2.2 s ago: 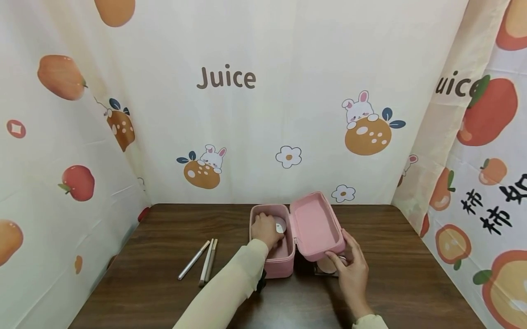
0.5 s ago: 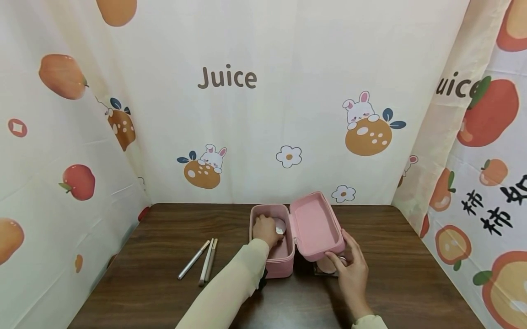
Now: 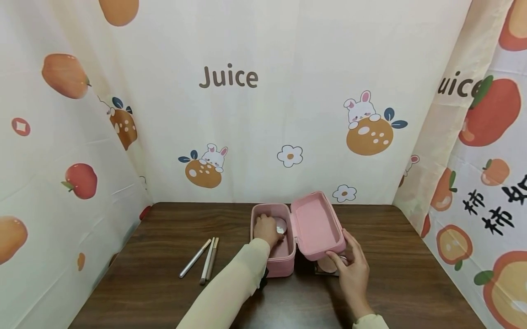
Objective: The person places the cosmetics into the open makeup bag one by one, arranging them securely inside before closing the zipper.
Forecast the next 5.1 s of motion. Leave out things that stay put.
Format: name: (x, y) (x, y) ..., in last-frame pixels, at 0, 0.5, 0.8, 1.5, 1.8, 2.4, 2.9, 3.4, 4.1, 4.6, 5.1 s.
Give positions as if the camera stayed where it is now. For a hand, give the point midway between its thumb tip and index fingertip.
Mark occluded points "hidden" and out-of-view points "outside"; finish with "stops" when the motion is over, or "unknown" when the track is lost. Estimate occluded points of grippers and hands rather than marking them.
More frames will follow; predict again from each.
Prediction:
slim white makeup pencil: (196, 258) (196, 258) (196, 258) (196, 258) (196, 258) (196, 258) (196, 258) (201, 249) (201, 248) stops
left hand: (278, 233) (278, 232) (278, 232) (279, 220) (272, 210) (225, 217) (200, 242) (200, 250) (202, 251) (201, 250) (204, 244)

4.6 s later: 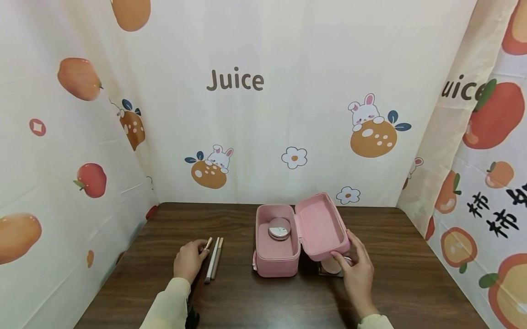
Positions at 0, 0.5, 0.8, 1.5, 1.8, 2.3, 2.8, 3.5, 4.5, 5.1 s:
slim white makeup pencil: (207, 245) (209, 242) (214, 236) (237, 223) (247, 219) (260, 217) (267, 219) (269, 236) hidden hidden
left hand: (206, 249) (209, 243) (214, 238) (238, 223) (248, 218) (259, 216) (267, 217) (274, 214) (273, 224) (275, 231)

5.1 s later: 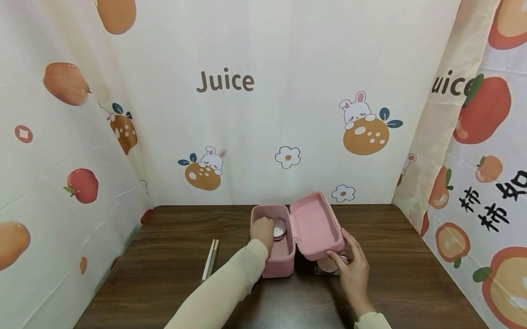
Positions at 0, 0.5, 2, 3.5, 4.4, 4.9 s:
left hand: (270, 232) (269, 233) (268, 233) (259, 217) (214, 246) (217, 250)

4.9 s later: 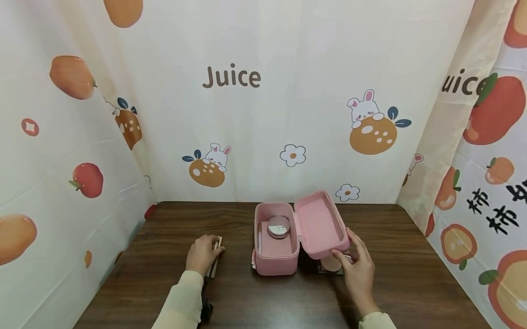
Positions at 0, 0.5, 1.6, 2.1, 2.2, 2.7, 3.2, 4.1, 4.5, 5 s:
beige and brown makeup pencil: (211, 262) (214, 261) (219, 252) (222, 252) (222, 252) (222, 252) (223, 250) (229, 244) (235, 239) (240, 237)
left hand: (220, 247) (220, 246) (221, 247) (222, 246) (223, 246) (224, 245) (225, 238) (231, 229) (237, 225) (241, 223)

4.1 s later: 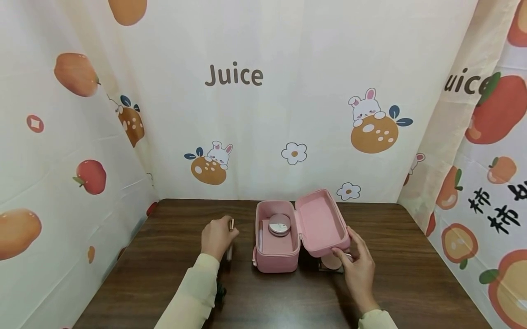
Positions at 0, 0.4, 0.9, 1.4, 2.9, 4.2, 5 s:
beige and brown makeup pencil: (231, 241) (236, 237) (241, 234) (248, 227) (263, 228) (270, 238) hidden
left hand: (232, 227) (238, 223) (243, 220) (251, 213) (264, 218) (270, 225) (271, 223)

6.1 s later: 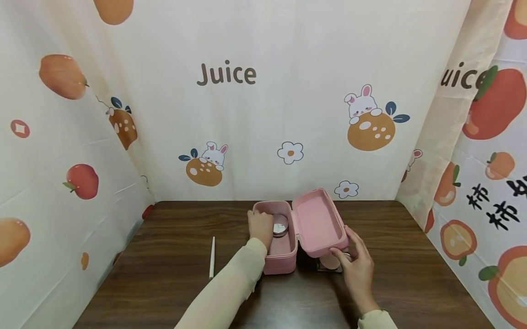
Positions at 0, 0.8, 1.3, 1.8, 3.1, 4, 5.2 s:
left hand: (268, 223) (267, 225) (268, 226) (268, 226) (267, 227) (256, 211) (217, 249)

